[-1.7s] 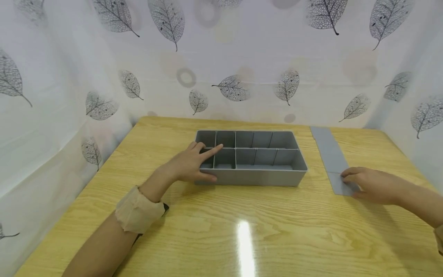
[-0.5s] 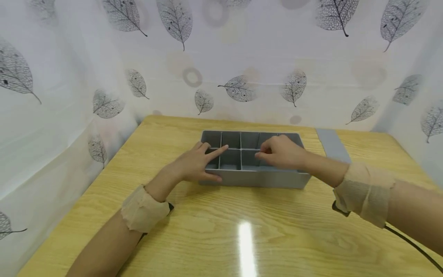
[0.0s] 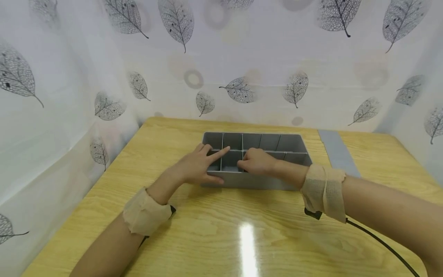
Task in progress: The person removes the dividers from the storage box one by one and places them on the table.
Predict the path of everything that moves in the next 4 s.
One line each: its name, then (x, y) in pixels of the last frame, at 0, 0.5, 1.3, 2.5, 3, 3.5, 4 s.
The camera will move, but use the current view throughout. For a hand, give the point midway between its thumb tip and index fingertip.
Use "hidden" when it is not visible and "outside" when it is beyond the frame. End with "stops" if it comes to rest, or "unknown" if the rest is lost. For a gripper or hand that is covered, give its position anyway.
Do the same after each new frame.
gray plastic divider: (243, 160) (243, 161) (243, 160) (244, 161) (243, 159) (244, 157) (244, 151)

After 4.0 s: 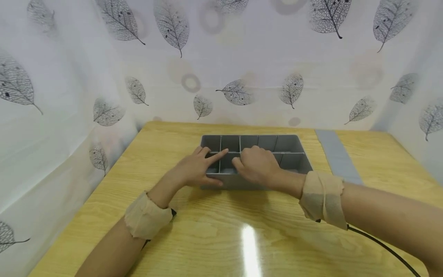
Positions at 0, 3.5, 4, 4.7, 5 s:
gray plastic divider: (241, 152) (346, 138) stops
right hand: (242, 164) (329, 121) (252, 142) (243, 152) (242, 149)

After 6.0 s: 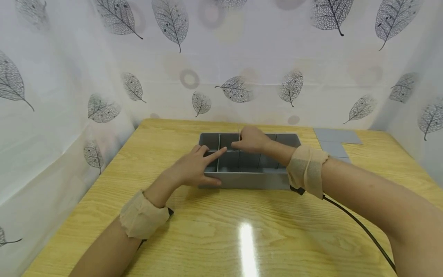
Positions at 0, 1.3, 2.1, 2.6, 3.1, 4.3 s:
gray plastic divider: (239, 136) (234, 130) (321, 118) (369, 158) (363, 157) (353, 150)
right hand: (240, 147) (237, 145) (325, 121) (385, 166) (368, 162) (358, 148)

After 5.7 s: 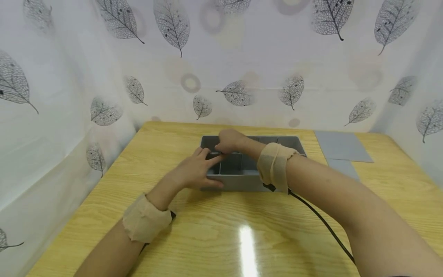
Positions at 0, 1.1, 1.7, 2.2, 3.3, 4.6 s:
gray plastic divider: (220, 144) (219, 143) (220, 142) (220, 140) (219, 128) (386, 185)
right hand: (221, 148) (221, 147) (219, 144) (218, 143) (221, 140) (388, 192)

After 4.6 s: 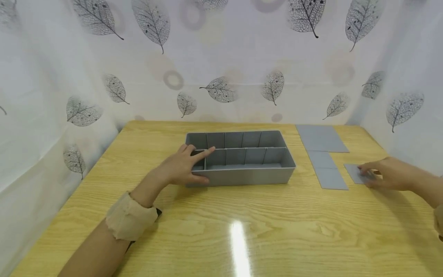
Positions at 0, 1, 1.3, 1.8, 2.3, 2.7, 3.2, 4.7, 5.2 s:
gray plastic divider: (359, 173) (344, 161) stops
right hand: (362, 180) (347, 167) (346, 165) (345, 166) (322, 141) (241, 151) (202, 168) stops

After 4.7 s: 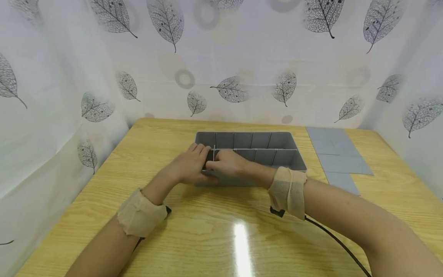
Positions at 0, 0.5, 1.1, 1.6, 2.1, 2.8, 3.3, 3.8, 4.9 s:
gray plastic divider: (214, 156) (214, 155) (214, 151) (214, 149) (212, 145) (358, 160) (379, 193) (373, 189) (369, 184)
right hand: (212, 170) (214, 171) (213, 171) (213, 170) (213, 160) (374, 168) (384, 203) (375, 193) (364, 177)

